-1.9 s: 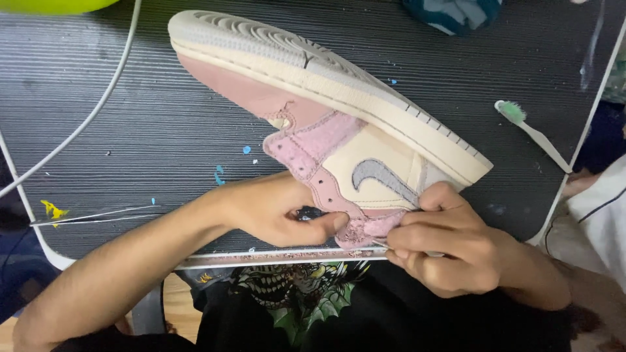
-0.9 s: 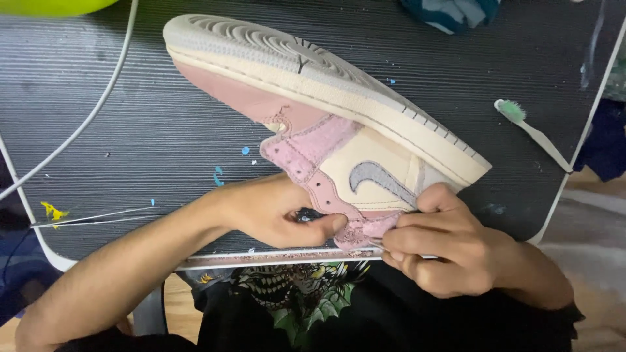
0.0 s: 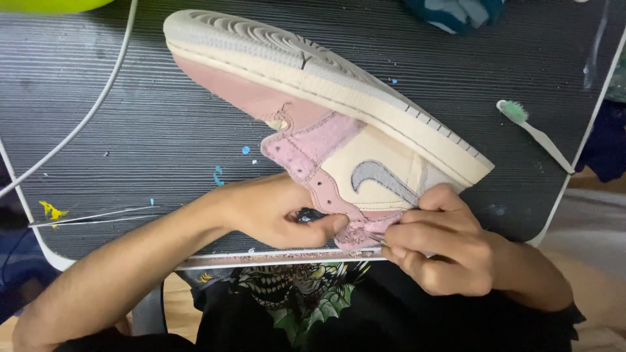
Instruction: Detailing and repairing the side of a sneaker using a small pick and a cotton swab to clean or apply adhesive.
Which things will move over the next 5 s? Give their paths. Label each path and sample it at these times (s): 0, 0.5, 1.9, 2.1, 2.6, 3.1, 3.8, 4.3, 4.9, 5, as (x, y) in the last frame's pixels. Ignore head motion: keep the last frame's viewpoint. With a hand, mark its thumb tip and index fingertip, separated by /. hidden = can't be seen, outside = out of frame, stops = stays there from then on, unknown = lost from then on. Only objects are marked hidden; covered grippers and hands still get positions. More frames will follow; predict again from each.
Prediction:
right hand: (387, 248)/(434, 270) (389, 249)/(439, 269) (384, 252)/(431, 272) (384, 254)/(428, 275) (390, 257)/(437, 275) (395, 259)/(442, 272) (388, 256)/(434, 271) (380, 250)/(428, 274) (381, 251)/(428, 270) (386, 247)/(433, 274)

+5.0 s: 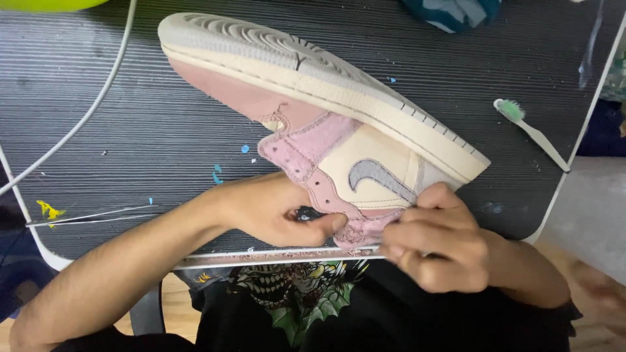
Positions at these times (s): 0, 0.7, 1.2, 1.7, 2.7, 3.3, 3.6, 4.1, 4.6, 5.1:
pink and cream sneaker: (329, 130) (286, 111) (311, 99) (329, 110) (338, 123) (338, 127) (342, 134) (340, 128) (335, 120) (339, 124)
thin metal pick: (379, 244) (413, 211) (431, 193) (431, 193) hidden hidden hidden hidden hidden hidden
white toothbrush with green head: (532, 133) (532, 133) (532, 133) (450, 211) (414, 215) (369, 239) (356, 257) (366, 245) (435, 203) (420, 223)
left hand: (340, 224)/(326, 229) (294, 205)/(276, 220) (309, 187)/(286, 205) (332, 192)/(347, 200) (342, 203)/(340, 217) (347, 204)/(363, 211) (350, 207)/(340, 224) (343, 204)/(332, 221) (336, 197)/(342, 206) (339, 201)/(332, 219)
right hand: (385, 245)/(432, 272) (476, 242)/(465, 222) (514, 153)/(557, 133) (470, 215)/(463, 209) (447, 211)/(448, 226) (392, 234)/(410, 248) (390, 233)/(412, 251) (407, 214)/(422, 233) (445, 189)/(453, 222) (433, 208)/(441, 236)

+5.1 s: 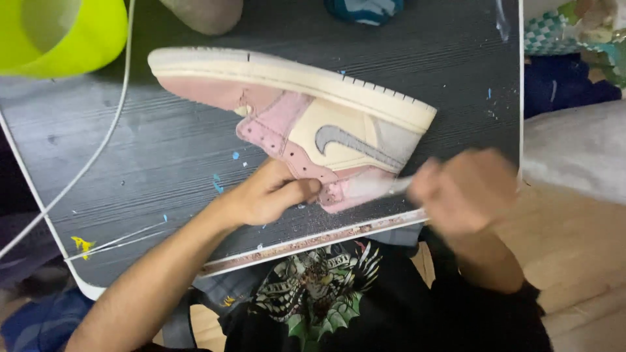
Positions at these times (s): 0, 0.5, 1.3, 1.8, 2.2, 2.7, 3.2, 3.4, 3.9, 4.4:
thin metal pick: hidden hidden hidden (394, 222) (343, 202) (341, 201) (339, 207) (338, 205) (334, 200) (333, 199)
white toothbrush with green head: (393, 185) (366, 236) (466, 127) stops
left hand: (319, 183)/(319, 202) (318, 186)/(311, 200) (319, 196)/(315, 211) (337, 223)/(353, 176) (333, 216)/(331, 208) (328, 213)/(316, 214) (329, 211)/(315, 222) (332, 212)/(314, 220) (345, 210)/(321, 219) (342, 208)/(332, 215)
right hand: (399, 167)/(417, 193) (409, 209)/(422, 221) (415, 171)/(420, 195) (393, 230)/(409, 223) (344, 196)/(386, 201) (344, 195)/(373, 205) (347, 193)/(375, 209) (341, 195)/(356, 208) (330, 202)/(350, 206) (329, 200)/(344, 204)

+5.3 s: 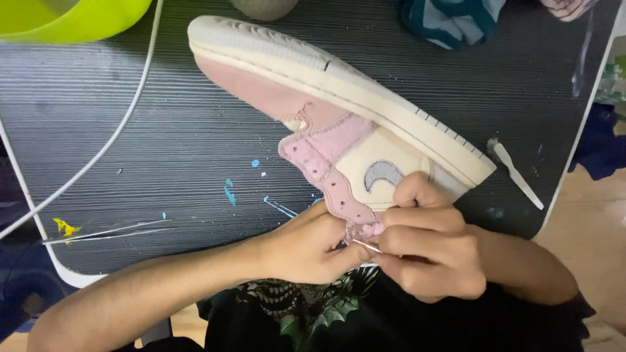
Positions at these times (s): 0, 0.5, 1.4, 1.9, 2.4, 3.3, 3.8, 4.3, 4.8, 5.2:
thin metal pick: (374, 248) (376, 247) (380, 237) (379, 239) (378, 245) (383, 241) (382, 244) (378, 247) stops
left hand: (373, 243)/(362, 242) (376, 243)/(363, 242) (378, 243)/(373, 236) (378, 243)/(367, 240) (377, 242)/(373, 235) (378, 244)/(372, 238) (378, 244)/(371, 238) (376, 242)/(365, 240) (375, 242)/(368, 237) (378, 246)/(373, 239)
right hand: (380, 260)/(398, 262) (372, 246)/(403, 264) (378, 248)/(400, 258) (382, 248)/(402, 260) (377, 249)/(405, 264) (382, 251)/(405, 261) (383, 251)/(407, 262) (382, 249)/(402, 263) (381, 252)/(405, 265) (378, 247)/(411, 267)

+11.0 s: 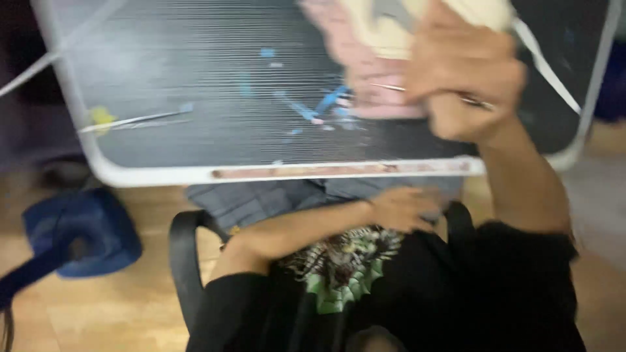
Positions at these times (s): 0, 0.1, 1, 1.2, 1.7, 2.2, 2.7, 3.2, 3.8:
pink and cream sneaker: (386, 39) (382, 17) outside outside outside outside outside stops
thin metal pick: (425, 93) (432, 92) (420, 98) (413, 99) (417, 94) (417, 99) (416, 96) (417, 102) (418, 101)
left hand: (426, 207)/(449, 205) (444, 230)/(461, 204) (239, 224)/(235, 219) (250, 258)/(250, 257) (238, 280)/(233, 293) (223, 266)/(236, 281) (235, 261)/(228, 264) (242, 271)/(242, 274) (228, 267)/(221, 246)
right hand: (421, 69)/(408, 102) (420, 58)/(413, 98) (411, 68)/(403, 103) (402, 62)/(394, 101) (401, 64)/(398, 106) (401, 62)/(400, 104) (405, 62)/(395, 108) (402, 66)/(393, 111) (403, 69)/(396, 110)

